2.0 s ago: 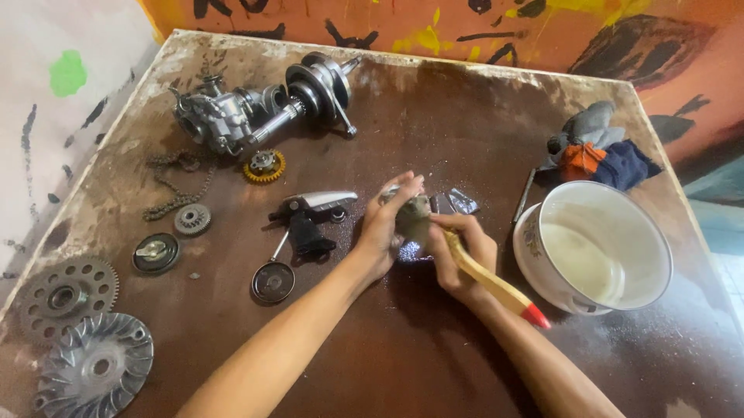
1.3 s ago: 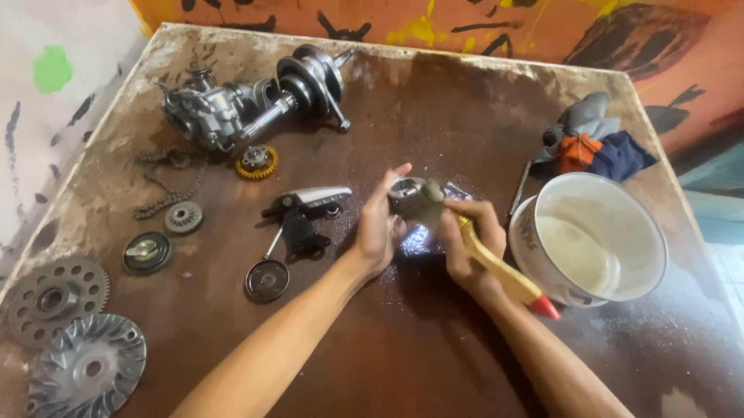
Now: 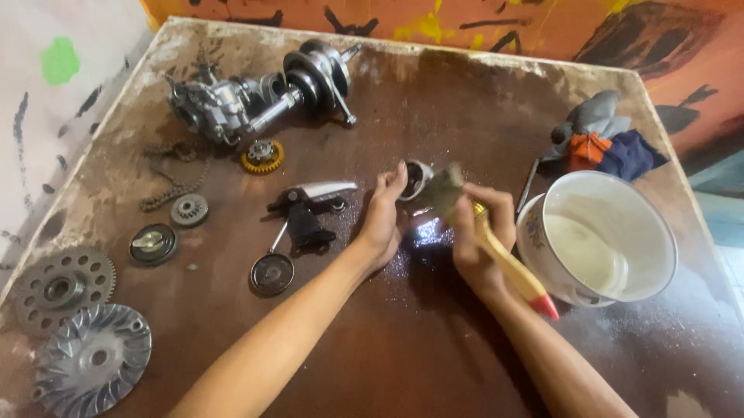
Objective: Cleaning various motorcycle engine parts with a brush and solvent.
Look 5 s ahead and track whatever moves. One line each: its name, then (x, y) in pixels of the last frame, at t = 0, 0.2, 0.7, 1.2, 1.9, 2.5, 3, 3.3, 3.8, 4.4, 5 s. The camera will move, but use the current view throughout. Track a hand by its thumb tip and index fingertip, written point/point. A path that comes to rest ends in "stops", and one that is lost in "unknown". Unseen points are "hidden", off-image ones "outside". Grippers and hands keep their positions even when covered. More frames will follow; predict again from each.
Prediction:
wooden paintbrush with red tip: (491, 244) (486, 249) (490, 245) (492, 239) (496, 244) (474, 253) (477, 249) (473, 242) (469, 246) (451, 253) (351, 185)
silver metal piston: (413, 182) (413, 183) (409, 189) (405, 187) (412, 187) (408, 191) (409, 184) (404, 182) (411, 185) (399, 182) (283, 240)
left hand: (398, 165)/(410, 174) (398, 164)/(412, 158) (396, 162)/(404, 178) (390, 161)/(407, 165) (390, 160)/(412, 174) (397, 160)/(416, 169) (388, 163)/(414, 158) (406, 166)/(408, 170) (391, 164)/(416, 173) (395, 166)/(409, 178) (310, 205)/(313, 181)
right hand: (460, 203)/(467, 194) (454, 205)/(463, 201) (461, 204)/(466, 199) (462, 198)/(465, 189) (461, 210)/(463, 197) (432, 222)/(441, 207) (436, 218)/(445, 206) (431, 212)/(437, 200) (428, 214)/(436, 203) (414, 224)/(419, 206) (336, 200)/(360, 210)

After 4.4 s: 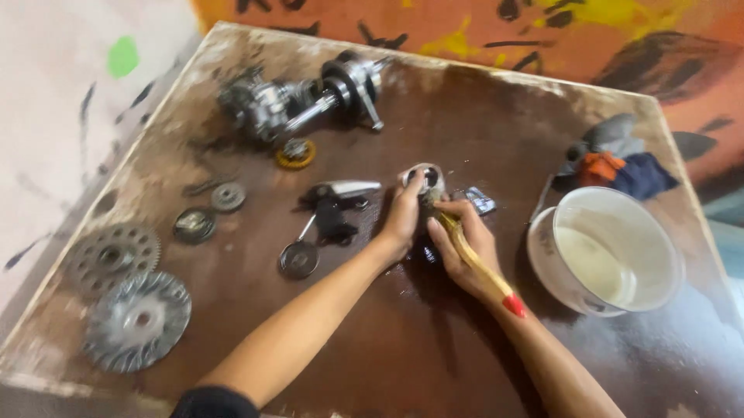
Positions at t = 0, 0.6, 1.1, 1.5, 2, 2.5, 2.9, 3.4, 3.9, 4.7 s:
wooden paintbrush with red tip: (467, 253) (378, 185) (222, 232) (297, 172) (676, 190) (582, 230) (667, 222) (487, 232) (487, 235) (472, 251)
silver metal piston: (423, 183) (333, 219) (229, 260) stops
silver footpeg with black bracket: (334, 206) (334, 206) (334, 206) (334, 206) (393, 206) (464, 220) (433, 198) (408, 193) stops
left hand: (417, 171)/(430, 183) (339, 201)/(342, 179) (220, 252)/(222, 246) (290, 225)/(277, 209) (387, 204)/(393, 190) (466, 217)/(454, 197) (454, 191)/(432, 191) (414, 185)/(410, 181) (416, 192)/(389, 178) (409, 190)/(392, 179)
right hand: (434, 224)/(439, 208) (364, 197)/(384, 209) (238, 244)/(252, 236) (295, 190)/(311, 185) (592, 172)/(592, 175) (574, 252)/(583, 255) (617, 185)/(607, 191) (448, 208)/(454, 198) (462, 199)/(465, 193) (453, 208)/(460, 204)

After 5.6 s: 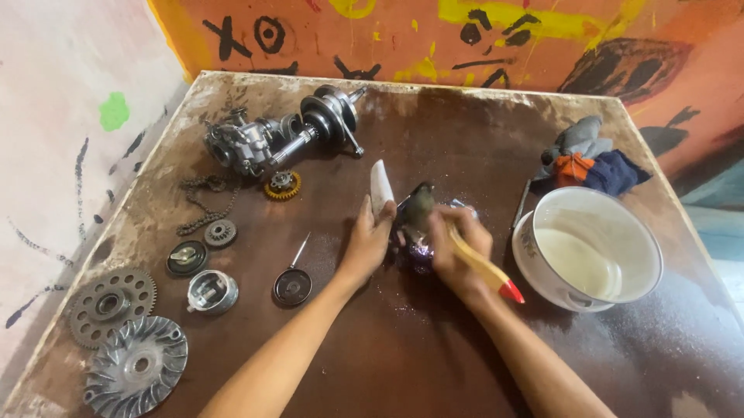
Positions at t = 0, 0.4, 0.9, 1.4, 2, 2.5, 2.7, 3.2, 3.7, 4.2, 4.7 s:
wooden paintbrush with red tip: (465, 248) (460, 250) (461, 249) (454, 249) (456, 271) (452, 271) (445, 278) (445, 276) (451, 271) (456, 265) (469, 247)
silver footpeg with black bracket: (391, 203) (396, 204) (399, 206) (396, 204) (406, 209) (409, 211) (408, 216) (409, 213) (406, 214) (405, 218) (409, 221)
left hand: (392, 205)/(387, 195) (399, 210)/(373, 196) (402, 208)/(376, 195) (397, 206)/(393, 198) (378, 200)/(398, 203) (373, 199)/(409, 215) (371, 204)/(403, 224) (374, 197)/(396, 221) (382, 201)/(397, 223) (382, 203)/(399, 226) (388, 200)/(405, 221)
right hand: (422, 226)/(427, 219) (439, 209)/(444, 202) (442, 207)/(449, 199) (432, 210)/(439, 203) (414, 247)/(416, 239) (402, 249)/(407, 241) (410, 236)/(416, 222) (424, 229)/(426, 217) (433, 226)/(435, 211) (437, 218)/(442, 204) (439, 214)/(447, 197)

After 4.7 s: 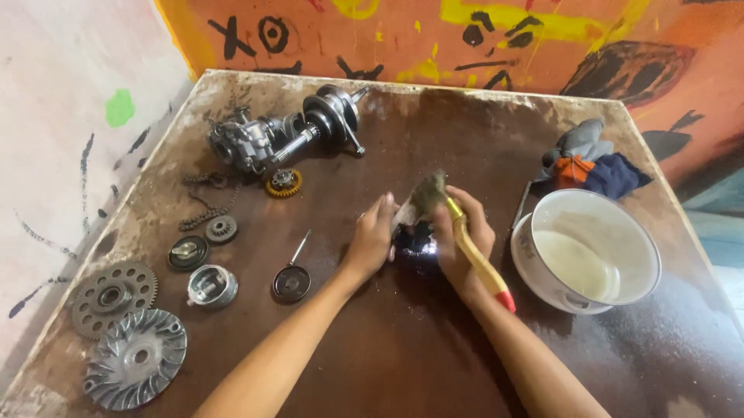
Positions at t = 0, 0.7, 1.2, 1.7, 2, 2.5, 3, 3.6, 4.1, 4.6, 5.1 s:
wooden paintbrush with red tip: (467, 246) (468, 253) (464, 254) (455, 268) (463, 242) (473, 220) (467, 224) (450, 244) (493, 227) (484, 233) (491, 226)
silver footpeg with black bracket: (408, 219) (408, 214) (405, 212) (404, 216) (403, 214) (399, 213) (395, 213) (399, 210) (414, 208) stops
left hand: (387, 198)/(404, 220) (387, 200)/(405, 216) (382, 195)/(396, 202) (381, 198)/(400, 203) (380, 192)/(389, 192) (373, 191)/(392, 201) (370, 192)/(377, 190) (382, 193)/(392, 208) (412, 231)/(405, 205) (402, 221)/(414, 201) (415, 217)/(416, 206)
right hand: (438, 213)/(446, 196) (422, 235)/(422, 216) (414, 239)/(416, 230) (412, 239)/(414, 233) (421, 225)/(422, 225) (431, 215)/(432, 218) (430, 217)/(430, 218) (425, 217)/(428, 214) (460, 206)/(455, 208) (442, 208)/(441, 196) (447, 201)/(439, 210)

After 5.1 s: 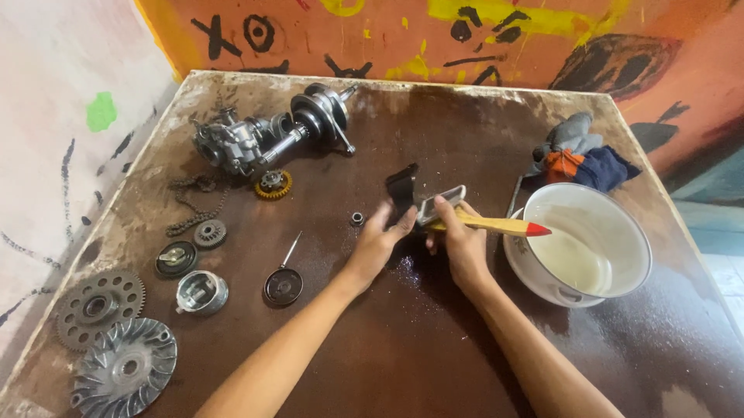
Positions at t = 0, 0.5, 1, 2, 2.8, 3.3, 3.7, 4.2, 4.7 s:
wooden paintbrush with red tip: (488, 223) (600, 214) (594, 204) (454, 249) (441, 264) (445, 252) (451, 261) (473, 228) (468, 235)
silver footpeg with black bracket: (416, 207) (385, 202) (394, 205) (391, 215) (397, 217) (391, 220) stops
left hand: (412, 215)/(413, 204) (375, 197)/(389, 198) (353, 189)/(400, 200) (372, 191)/(391, 179) (373, 192)/(399, 180) (372, 195)/(393, 177) (364, 191)/(389, 177) (361, 192)/(388, 181) (360, 196)/(389, 189)
right hand: (444, 199)/(436, 208) (564, 203)/(580, 203) (557, 210)/(559, 208) (424, 213)/(426, 202) (399, 237)/(400, 216) (404, 222)/(405, 208) (421, 218)/(432, 210) (438, 205)/(444, 201) (438, 212)/(444, 208)

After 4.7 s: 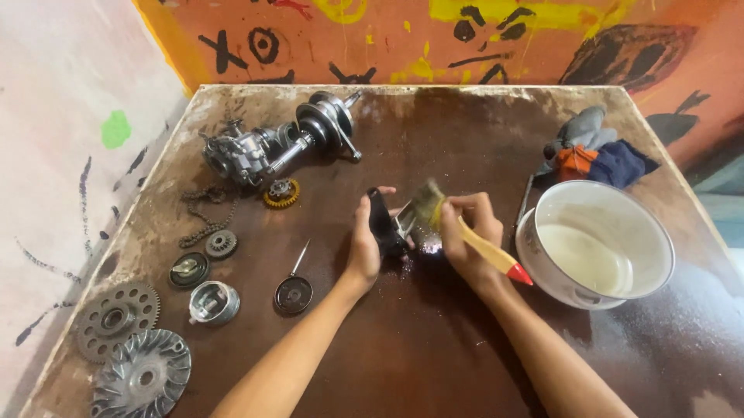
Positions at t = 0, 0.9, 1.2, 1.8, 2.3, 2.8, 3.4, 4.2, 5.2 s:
wooden paintbrush with red tip: (471, 237) (443, 262) (450, 255) (466, 253) (445, 261) (451, 254) (461, 255) (458, 245) (456, 245)
right hand: (439, 214)/(446, 210) (424, 222)/(434, 219) (426, 221)/(433, 221) (429, 230)/(438, 230) (418, 230)/(428, 225) (423, 224)/(432, 222) (428, 223)/(434, 222) (427, 215)/(435, 213) (425, 217)/(430, 216)

